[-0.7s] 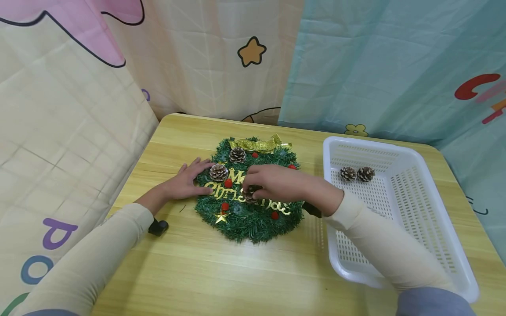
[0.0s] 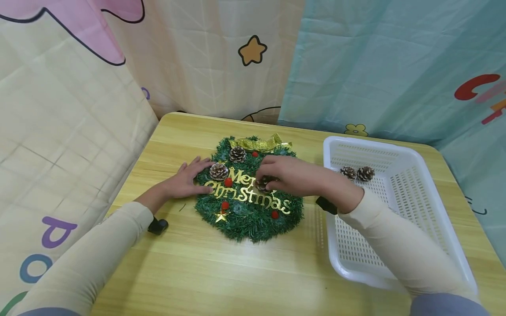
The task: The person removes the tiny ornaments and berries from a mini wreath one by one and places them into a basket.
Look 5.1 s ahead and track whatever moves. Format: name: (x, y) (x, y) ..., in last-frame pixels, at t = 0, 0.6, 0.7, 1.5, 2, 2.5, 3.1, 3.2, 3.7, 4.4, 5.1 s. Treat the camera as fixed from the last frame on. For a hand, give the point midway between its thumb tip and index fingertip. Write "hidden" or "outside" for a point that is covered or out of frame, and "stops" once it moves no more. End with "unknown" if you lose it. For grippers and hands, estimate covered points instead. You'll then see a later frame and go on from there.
white-tipped pine cone: (265, 184) (283, 177) (286, 176) (311, 173) (334, 171) (351, 177) (350, 187) stops
right hand: (260, 188) (278, 181) (281, 180) (308, 176) (334, 174) (351, 177) (349, 189) stops

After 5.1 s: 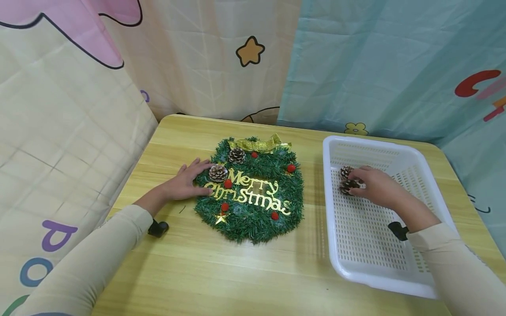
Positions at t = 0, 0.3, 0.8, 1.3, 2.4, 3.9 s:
right hand: (349, 187) (350, 188) (350, 182) (343, 171) (285, 156) unknown

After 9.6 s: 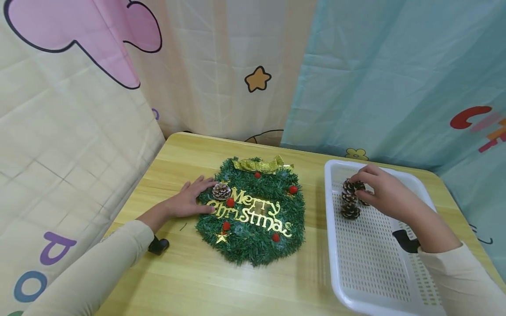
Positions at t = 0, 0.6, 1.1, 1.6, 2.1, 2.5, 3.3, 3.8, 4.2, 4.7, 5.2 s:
white-tipped pine cone: (353, 187) (372, 196) (373, 205) (372, 210) (369, 211) stops
right hand: (353, 190) (367, 198) (370, 206) (370, 212) (368, 213) (366, 212) (366, 207) (361, 201) (347, 195) (331, 194) (317, 196)

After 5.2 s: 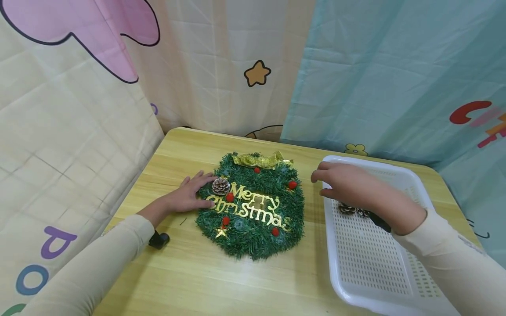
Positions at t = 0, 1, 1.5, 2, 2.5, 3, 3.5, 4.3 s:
right hand: (316, 192) (282, 190) (262, 189) (247, 186) (233, 184) (220, 186) (213, 185) (212, 185)

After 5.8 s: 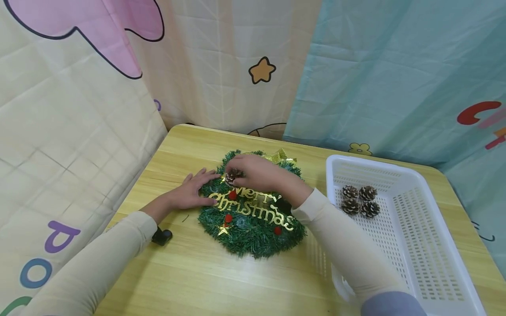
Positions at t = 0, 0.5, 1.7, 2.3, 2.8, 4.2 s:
white-tipped pine cone: (234, 176) (248, 172) (290, 177) (319, 182) (348, 198) (366, 220)
right hand: (226, 180) (241, 175) (285, 180) (315, 185) (345, 201) (361, 226)

